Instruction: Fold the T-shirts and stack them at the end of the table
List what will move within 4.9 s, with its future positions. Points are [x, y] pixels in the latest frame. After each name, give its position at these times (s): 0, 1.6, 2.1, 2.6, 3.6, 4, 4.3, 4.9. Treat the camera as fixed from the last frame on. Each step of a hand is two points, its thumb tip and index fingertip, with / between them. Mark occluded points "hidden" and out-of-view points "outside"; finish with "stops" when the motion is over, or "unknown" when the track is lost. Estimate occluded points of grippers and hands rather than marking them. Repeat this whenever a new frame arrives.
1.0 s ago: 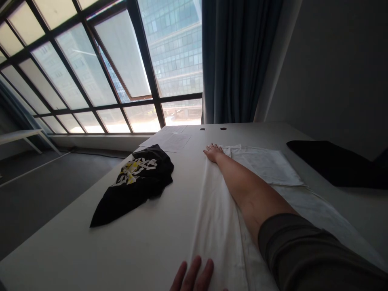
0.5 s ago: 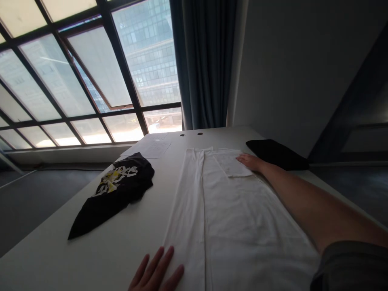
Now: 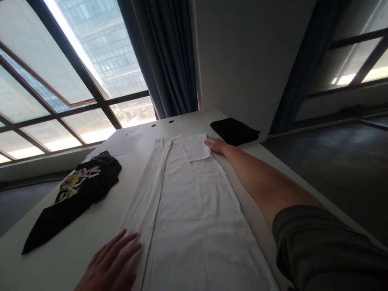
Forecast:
white T-shirt: [188, 202] [168, 203] [164, 205] [152, 216] [152, 224] [156, 208] [166, 201] [167, 198]
right hand: [204, 142]/[203, 142] [171, 150]/[172, 144] [173, 159]/[171, 157] outside/[141, 281] unknown

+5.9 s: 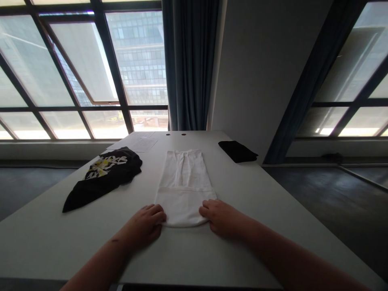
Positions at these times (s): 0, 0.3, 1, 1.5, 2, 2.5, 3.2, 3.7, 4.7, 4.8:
white T-shirt: [184, 189] [185, 190] [186, 215] [188, 213] [190, 216] [188, 211] [188, 219] [189, 222] stops
left hand: [157, 227]/[166, 224] [151, 227]/[162, 225] [155, 217]/[154, 220] [167, 176]/[167, 170] [175, 163]/[175, 161] [173, 160]/[173, 154] [160, 190]/[165, 187] [158, 188]/[160, 191] [177, 195]/[182, 186] [180, 197]/[187, 189]
right hand: [211, 222]/[204, 220] [219, 228]/[213, 225] [212, 218]/[213, 219] [209, 180]/[207, 179] [203, 163]/[201, 162] [205, 161]/[203, 154] [216, 188]/[210, 185] [221, 191]/[215, 194] [210, 192]/[201, 188] [205, 196]/[196, 190]

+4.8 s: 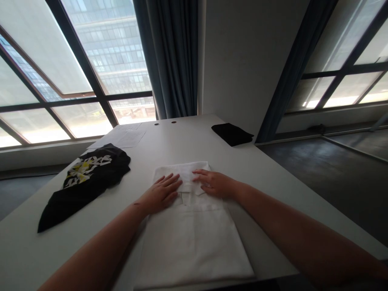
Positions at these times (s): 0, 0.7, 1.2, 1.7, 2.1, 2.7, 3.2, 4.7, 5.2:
white T-shirt: [189, 220] [191, 222] [189, 224] [188, 205] [186, 207] [186, 207] [187, 207] [189, 205] [187, 201]
left hand: [176, 194]/[182, 183] [189, 204]/[191, 186] [188, 215]/[192, 205] [189, 254]/[184, 230] [193, 286]/[188, 232] outside/[198, 229] [194, 245]/[191, 234] [182, 217]/[175, 222] [176, 234]/[180, 219]
right hand: [204, 187]/[193, 182] [207, 208]/[212, 211] [217, 290]/[213, 269] [208, 232]/[211, 229] [207, 230]/[210, 226] [207, 230]/[210, 226] [208, 230]/[211, 226] [218, 226]/[217, 225] [212, 212]/[216, 213]

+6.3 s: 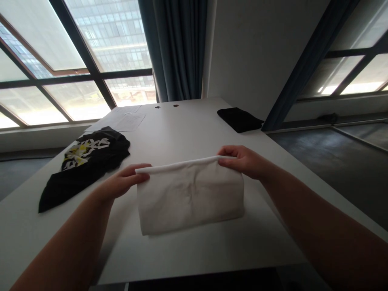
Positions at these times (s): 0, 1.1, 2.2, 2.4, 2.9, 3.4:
white T-shirt: [191, 196] [192, 196] [190, 198] [190, 204] [185, 220] [179, 213]
left hand: [147, 175]/[152, 171] [174, 180]/[175, 171] [172, 183]/[166, 173] [166, 178]/[160, 181] [180, 187]/[180, 186] [172, 177]/[167, 183]
right hand: [217, 162]/[217, 163] [208, 162]/[204, 158] [207, 171]/[208, 165] [209, 175]/[208, 172] [197, 184]/[199, 175] [200, 176]/[193, 159]

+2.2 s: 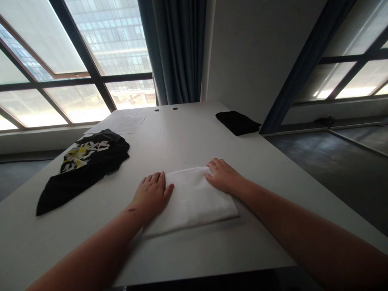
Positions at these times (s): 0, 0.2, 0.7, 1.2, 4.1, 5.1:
white T-shirt: [189, 200] [188, 205] [183, 221] [178, 214] [234, 116] [239, 118]
left hand: [171, 185]/[165, 175] [166, 180]/[159, 183] [179, 189]/[179, 188] [171, 179]/[166, 185] [166, 179]/[163, 184] [116, 159]/[109, 151]
right hand: [206, 173]/[207, 167] [208, 177]/[207, 174] [195, 186]/[197, 177] [198, 178]/[192, 161] [234, 128]/[236, 126] [220, 149]/[218, 150]

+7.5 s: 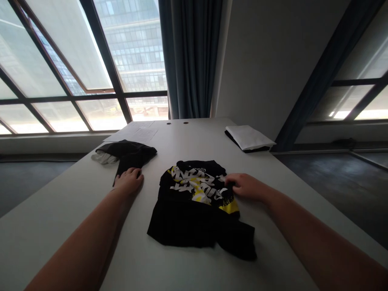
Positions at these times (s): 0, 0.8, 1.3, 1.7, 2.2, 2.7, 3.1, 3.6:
black graphic T-shirt: [195, 202] [194, 203] [198, 194] [202, 183] [198, 183] [197, 186] [197, 183] [196, 181]
plain dark T-shirt: [129, 156] [121, 157] stops
left hand: [142, 176]/[141, 171] [124, 169]/[118, 166] [203, 236]/[212, 204] [177, 190]/[182, 187] [178, 193]/[183, 186] unknown
right hand: [234, 188]/[226, 188] [228, 211]/[211, 196] [225, 192]/[214, 186] [234, 183]/[221, 175] [218, 220]/[205, 205] [225, 174]/[222, 176] [227, 170]/[228, 167] [221, 190]/[217, 179]

